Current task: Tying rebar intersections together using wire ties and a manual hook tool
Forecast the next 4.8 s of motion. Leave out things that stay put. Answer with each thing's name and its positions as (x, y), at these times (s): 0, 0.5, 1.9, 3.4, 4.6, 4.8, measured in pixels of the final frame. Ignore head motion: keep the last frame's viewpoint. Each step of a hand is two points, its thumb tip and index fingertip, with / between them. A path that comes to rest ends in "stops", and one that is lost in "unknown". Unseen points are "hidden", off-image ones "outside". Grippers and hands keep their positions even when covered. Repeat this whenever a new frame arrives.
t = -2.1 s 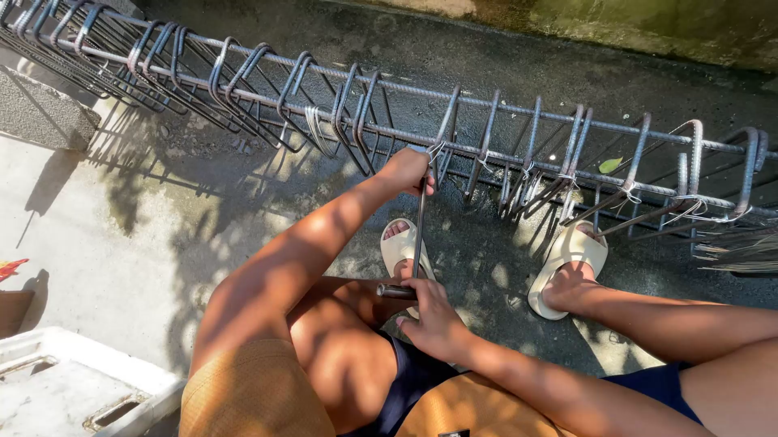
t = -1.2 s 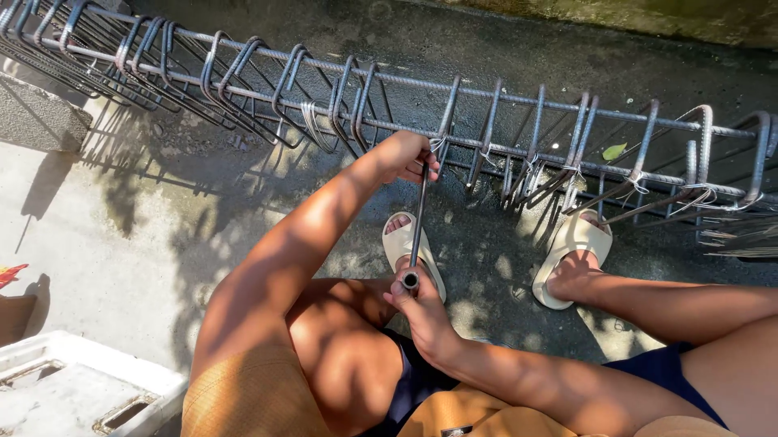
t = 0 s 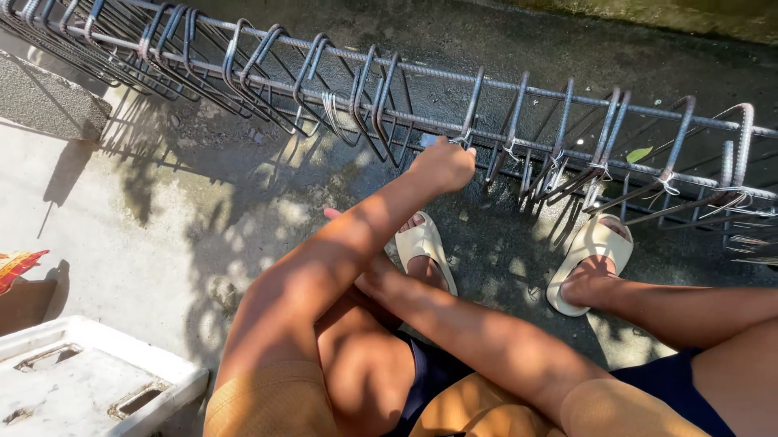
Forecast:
T-handled metal hook tool: (414, 231) (405, 226) (445, 194) (488, 237) (549, 266) (544, 282)
silver wire tie: (462, 140) (463, 161) (462, 136) (488, 140) (484, 140) (470, 138)
left hand: (478, 151)/(461, 164) (438, 173)/(454, 171) (455, 147)/(473, 141) (470, 135)/(471, 136) (477, 134)/(475, 135) (484, 138)/(472, 138)
right hand: (324, 243)/(321, 231) (379, 260)/(373, 262) (435, 265)/(438, 248) (457, 291)/(473, 288) (567, 279)/(566, 296) (559, 295)/(570, 309)

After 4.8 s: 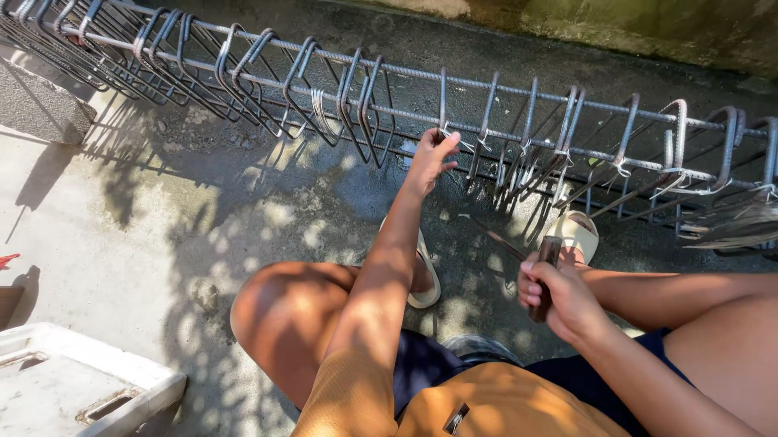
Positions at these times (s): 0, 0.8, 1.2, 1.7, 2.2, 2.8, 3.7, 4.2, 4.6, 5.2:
T-handled metal hook tool: (513, 251) (554, 216) (556, 212) (555, 204) (558, 205) (520, 189) (524, 200) (506, 213) (485, 222) (482, 222)
silver wire tie: (446, 134) (446, 146) (443, 150) (445, 151) (446, 155) (448, 151) (445, 149) (443, 149) (440, 142) (438, 140)
left hand: (458, 132)/(448, 135) (449, 156)/(449, 150) (445, 149)/(445, 153) (453, 155)/(449, 157) (448, 166)/(451, 154) (449, 161)/(450, 154) (440, 152)/(449, 148) (439, 142)/(447, 150) (448, 150)/(447, 148) (446, 142)/(435, 141)
right hand: (526, 262)/(536, 275) (568, 248)/(581, 273) (577, 244)/(580, 257) (567, 237)/(588, 265) (563, 239)/(572, 266) (550, 249)/(536, 190) (550, 229)/(548, 219) (562, 220)/(539, 232) (521, 236)/(510, 242) (495, 278)/(486, 245)

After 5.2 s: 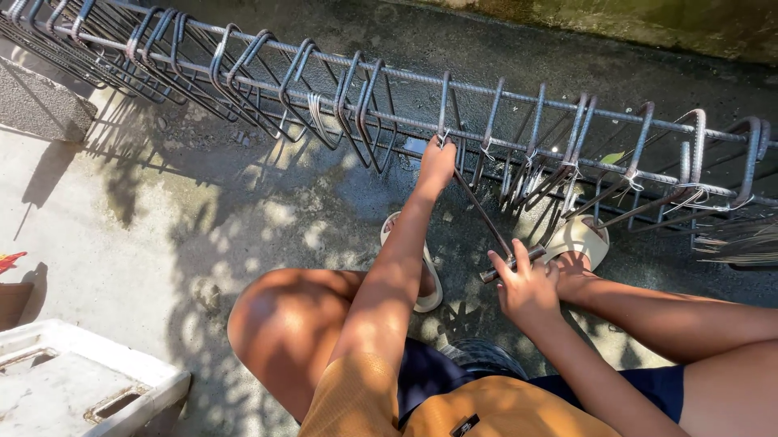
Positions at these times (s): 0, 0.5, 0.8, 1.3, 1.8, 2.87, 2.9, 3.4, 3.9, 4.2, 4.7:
T-handled metal hook tool: (490, 226) (467, 230) (469, 222) (469, 223) (477, 221) (460, 257) (461, 257) (487, 254) (482, 253) stops
left hand: (451, 141)/(441, 138) (449, 145)/(452, 145) (452, 148)/(453, 146) (460, 147)/(455, 146) (464, 140)/(452, 144) (447, 137)/(451, 151) (447, 137)/(450, 153) (452, 96)/(435, 107) (452, 97)/(445, 106) (437, 123)/(427, 134) (457, 140)/(444, 156)
right hand: (502, 286)/(494, 252) (465, 299)/(481, 273) (469, 276)/(480, 276) (486, 263)/(483, 262) (504, 253)/(492, 260) (466, 268)/(459, 279) (465, 268)/(458, 278) (458, 268)/(457, 278) stops

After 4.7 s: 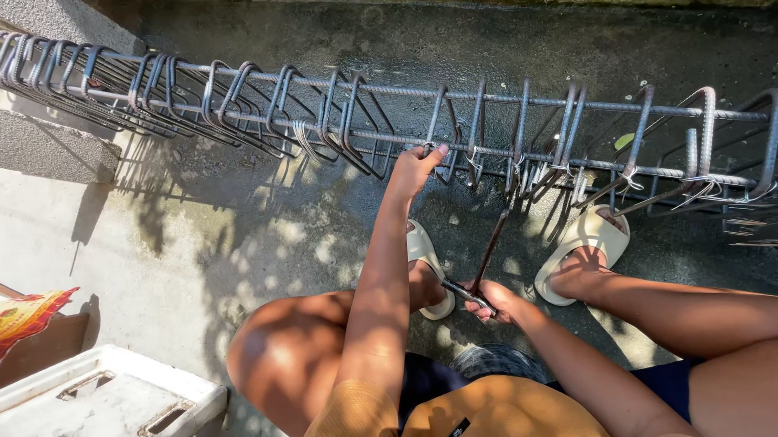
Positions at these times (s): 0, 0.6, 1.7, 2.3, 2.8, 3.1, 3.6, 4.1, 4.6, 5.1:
T-handled metal hook tool: (486, 259) (485, 260) (483, 261) (477, 260) (462, 248) (453, 239) (456, 241) (459, 242) (479, 229) (483, 221)
left hand: (447, 150)/(437, 166) (440, 150)/(436, 163) (438, 112)/(433, 104) (393, 105)/(406, 108) (461, 184)/(473, 199) (448, 169)/(463, 189) (439, 162)/(456, 183) (444, 164)/(459, 181) stops
right hand: (465, 282)/(462, 289) (465, 281)/(462, 287) (464, 280)/(462, 287) (465, 283)/(462, 291) (458, 264)/(455, 276) (455, 278)/(454, 267) (453, 302)/(468, 254) (468, 288)/(467, 262) (524, 245)/(506, 253) (516, 229)/(503, 240)

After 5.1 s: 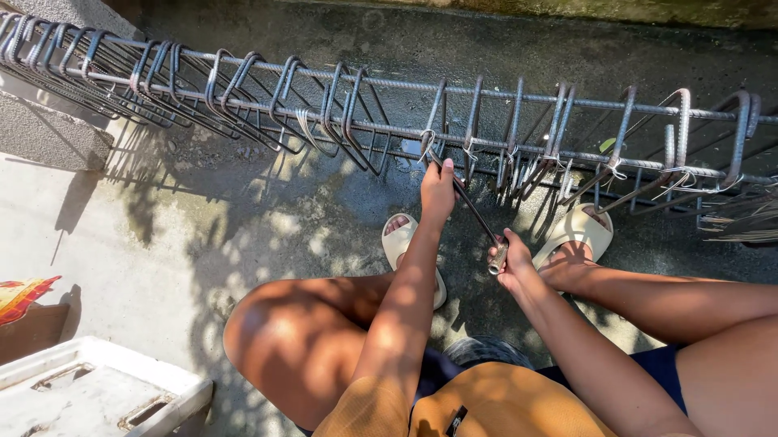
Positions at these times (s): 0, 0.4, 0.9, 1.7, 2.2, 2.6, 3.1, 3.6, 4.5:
T-handled metal hook tool: (478, 216) (478, 216) (459, 225) (442, 238) (424, 236) (446, 229) (471, 224) (486, 226) (547, 181)
left hand: (446, 161)/(453, 173) (448, 161)/(453, 173) (434, 161)/(449, 175) (436, 159)/(445, 180) (436, 154)/(435, 178) (442, 178)/(447, 178) (440, 161)/(452, 154) (436, 149)/(422, 148) (348, 103)/(338, 117)
right hand: (509, 226)/(496, 236) (500, 225)/(485, 237) (477, 248)/(481, 245) (466, 293)/(451, 259) (421, 262)/(412, 270) (434, 258)/(437, 257) (471, 223)/(469, 246) (488, 241)/(482, 255) (564, 192)/(583, 208)

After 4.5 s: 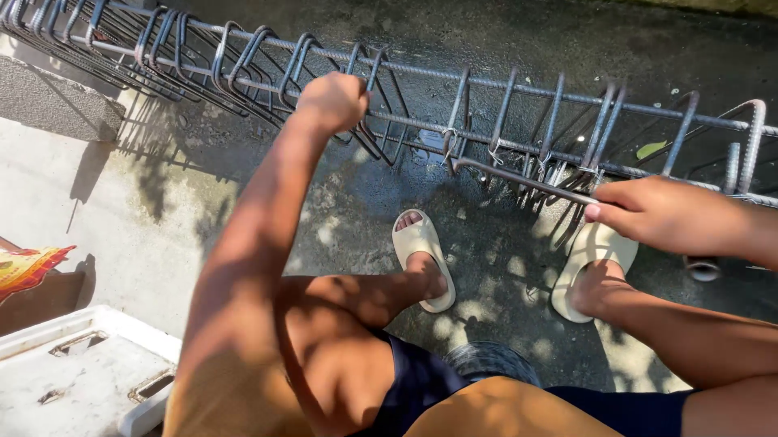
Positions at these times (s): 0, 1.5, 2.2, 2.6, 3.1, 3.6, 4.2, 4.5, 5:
T-handled metal hook tool: (576, 198) (581, 218) (589, 220) (592, 216) (600, 218) (605, 229) (602, 222) stops
left hand: (365, 94)/(353, 107) (459, 166)/(452, 172) (467, 179)/(437, 188) (469, 106)/(449, 113) (464, 118)/(454, 125) (426, 80)/(419, 94) (320, 122)/(316, 130) (316, 113)/(309, 117) (221, 29)/(223, 33)
right hand: (595, 213)/(613, 232) (605, 227)/(615, 234) (619, 228)/(629, 238) (618, 226)/(627, 233) (624, 225)/(633, 236) (629, 238)/(641, 247) (628, 231)/(639, 242) (621, 229)/(628, 231) (627, 231)/(634, 234)

